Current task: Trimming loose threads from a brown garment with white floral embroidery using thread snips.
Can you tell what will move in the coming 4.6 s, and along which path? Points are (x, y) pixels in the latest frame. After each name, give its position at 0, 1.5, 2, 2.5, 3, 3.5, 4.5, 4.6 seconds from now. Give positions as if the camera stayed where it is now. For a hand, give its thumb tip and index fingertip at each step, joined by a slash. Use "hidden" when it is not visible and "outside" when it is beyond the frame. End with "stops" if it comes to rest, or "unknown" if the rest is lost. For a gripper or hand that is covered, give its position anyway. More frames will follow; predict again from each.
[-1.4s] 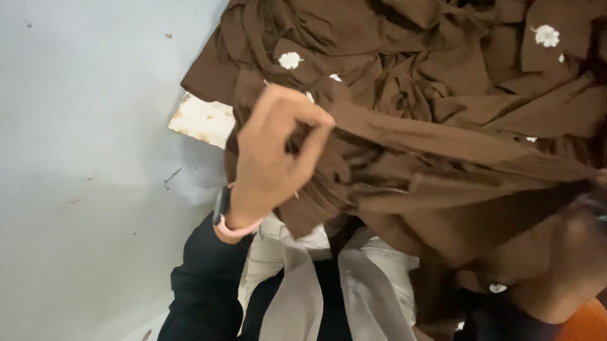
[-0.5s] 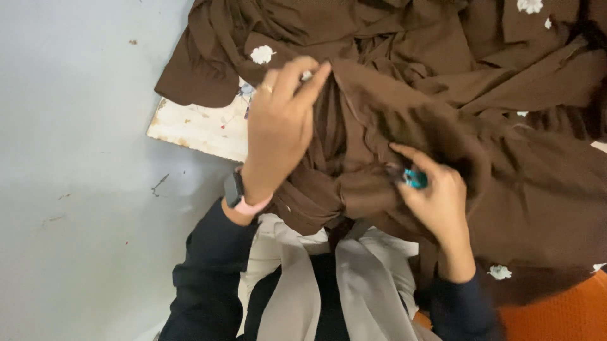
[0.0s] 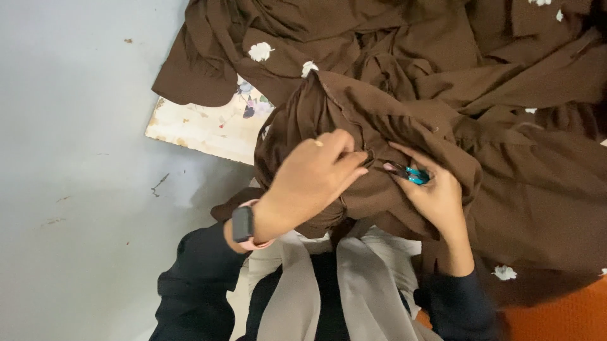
brown garment with white floral embroidery: (446, 156) (417, 160) (418, 160) (426, 168) stops
teal-handled thread snips: (408, 173) (395, 197) (430, 200) (393, 201) (383, 207) (387, 213) (374, 215) (389, 218)
left hand: (364, 173)/(361, 155) (360, 221)/(329, 203) (360, 200)/(335, 194) (363, 208)/(342, 206) (358, 204)/(326, 200) (358, 202)/(330, 202) (345, 202)/(327, 204) (361, 198)/(337, 195)
right hand: (388, 170)/(392, 150) (350, 194)/(352, 191) (400, 192)/(409, 176) (371, 197)/(393, 212) (361, 206)/(394, 204) (364, 214)/(399, 210) (375, 190)/(375, 192) (372, 192)/(376, 194)

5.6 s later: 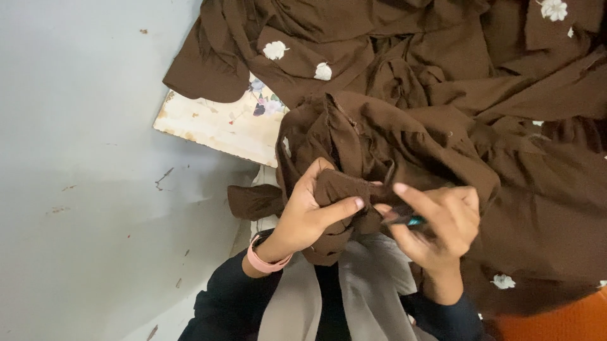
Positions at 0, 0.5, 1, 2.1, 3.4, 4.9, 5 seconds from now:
brown garment with white floral embroidery: (441, 170) (437, 162) (436, 168) (433, 174) (407, 181) (425, 186) (432, 192)
teal-handled thread snips: (406, 219) (387, 220) (408, 237) (360, 257) (433, 175) (514, 223) (531, 236)
left hand: (360, 200)/(340, 184) (336, 224)/(328, 224) (322, 233)/(323, 244) (320, 227)/(317, 249) (334, 145)/(318, 120) (299, 144)/(290, 160) (294, 139)/(284, 156)
right hand: (382, 203)/(399, 189) (385, 201)/(372, 188) (381, 216)/(378, 203) (375, 218)/(346, 216) (438, 175)/(425, 139) (503, 213)/(500, 200) (531, 217)/(514, 212)

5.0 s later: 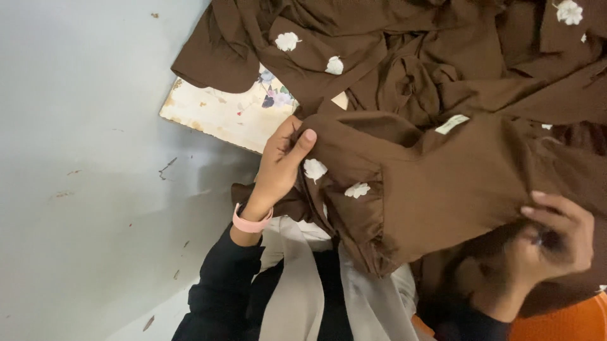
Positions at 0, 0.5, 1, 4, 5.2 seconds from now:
brown garment with white floral embroidery: (446, 189) (456, 196) (491, 175) (450, 179) (481, 186)
teal-handled thread snips: (541, 237) (545, 239) (428, 200) (581, 123) (415, 201)
left hand: (311, 131)/(298, 148) (342, 151)/(332, 164) (381, 199)/(388, 196) (333, 109)/(332, 99) (350, 188)/(339, 161)
right hand: (542, 218)/(525, 213) (539, 216)/(523, 205) (410, 205)/(422, 188) (575, 141)/(591, 112) (383, 173)/(381, 175)

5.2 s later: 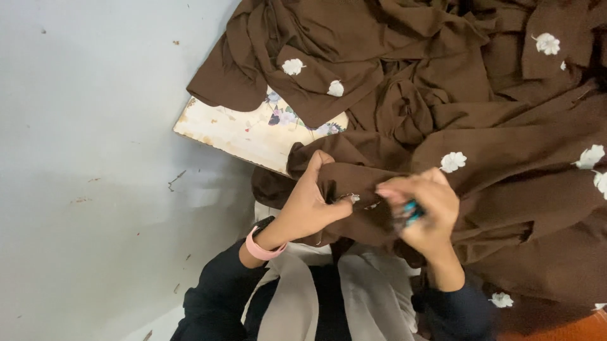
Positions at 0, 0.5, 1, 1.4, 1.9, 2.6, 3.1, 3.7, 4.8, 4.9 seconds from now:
brown garment with white floral embroidery: (469, 199) (484, 206) (487, 206) (484, 189) (478, 194) (478, 206) (446, 213) (498, 206) (484, 209) (483, 210)
teal-handled thread snips: (409, 212) (415, 196) (403, 197) (396, 198) (395, 200) (417, 205) (468, 196) (421, 193) (406, 221) (410, 218)
left hand: (348, 200)/(338, 174) (343, 202)/(335, 170) (344, 206)/(339, 175) (346, 210)/(341, 178) (347, 213)/(341, 181) (356, 221)/(356, 193) (334, 195)/(326, 161) (349, 196)/(334, 186) (377, 207)/(375, 207) (380, 207)/(383, 210)
right hand: (379, 185)/(378, 188) (397, 197)/(415, 181) (390, 198)/(399, 187) (398, 198)/(403, 190) (405, 201)/(404, 193) (381, 210)/(399, 178) (443, 179)/(445, 189) (415, 190)/(420, 190) (395, 198)/(393, 200) (405, 198)/(399, 206)

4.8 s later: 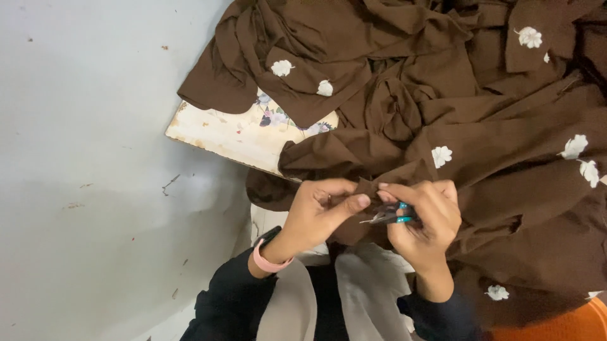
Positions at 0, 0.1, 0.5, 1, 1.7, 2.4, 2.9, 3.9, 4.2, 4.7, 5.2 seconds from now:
brown garment with white floral embroidery: (469, 199) (468, 199) (482, 195) (467, 188) (466, 189) (466, 197) (466, 197) (467, 197) (466, 197) stops
teal-handled thread snips: (395, 213) (399, 211) (416, 207) (387, 200) (403, 208) (401, 213) (410, 214) (390, 207) (389, 207) (399, 211) (389, 210)
left hand: (366, 201)/(365, 202) (369, 201)/(373, 204) (356, 188)/(361, 177) (363, 195)/(367, 197) (362, 194)/(364, 187) (368, 196)/(369, 196) (367, 199)/(372, 201) (367, 186)/(370, 166) (368, 189)/(371, 169) (362, 185)/(370, 168) (368, 190)/(377, 173)
right hand: (384, 192)/(381, 194) (393, 191)/(388, 199) (397, 209)/(418, 192) (385, 202)/(393, 192) (395, 206)/(406, 203) (391, 214)/(397, 208) (399, 212)/(403, 207) (394, 208)/(400, 201) (396, 206)/(398, 205) (397, 210)/(407, 207) (397, 210)/(399, 207)

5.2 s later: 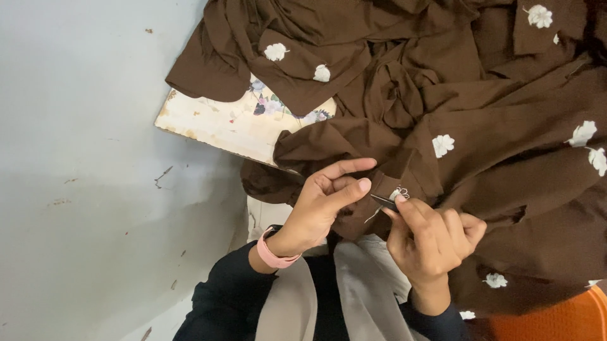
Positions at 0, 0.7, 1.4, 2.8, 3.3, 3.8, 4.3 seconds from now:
brown garment with white floral embroidery: (469, 194) (472, 197) (432, 197) (467, 178) (469, 180) stops
teal-handled thread snips: (388, 204) (411, 228) (454, 187) (402, 202) (404, 209) (405, 211) (396, 215)
left hand: (366, 183)/(375, 164) (366, 213)/(371, 217) (374, 202)/(382, 204) (389, 185)/(385, 200) (395, 191)/(392, 206) (397, 194)/(392, 207) (396, 198)/(392, 207)
right hand: (396, 203)/(398, 200) (400, 228)/(408, 219) (431, 170)/(434, 181) (409, 197)/(413, 197) (411, 207)/(417, 205) (411, 210)/(417, 209) (414, 211)/(408, 209)

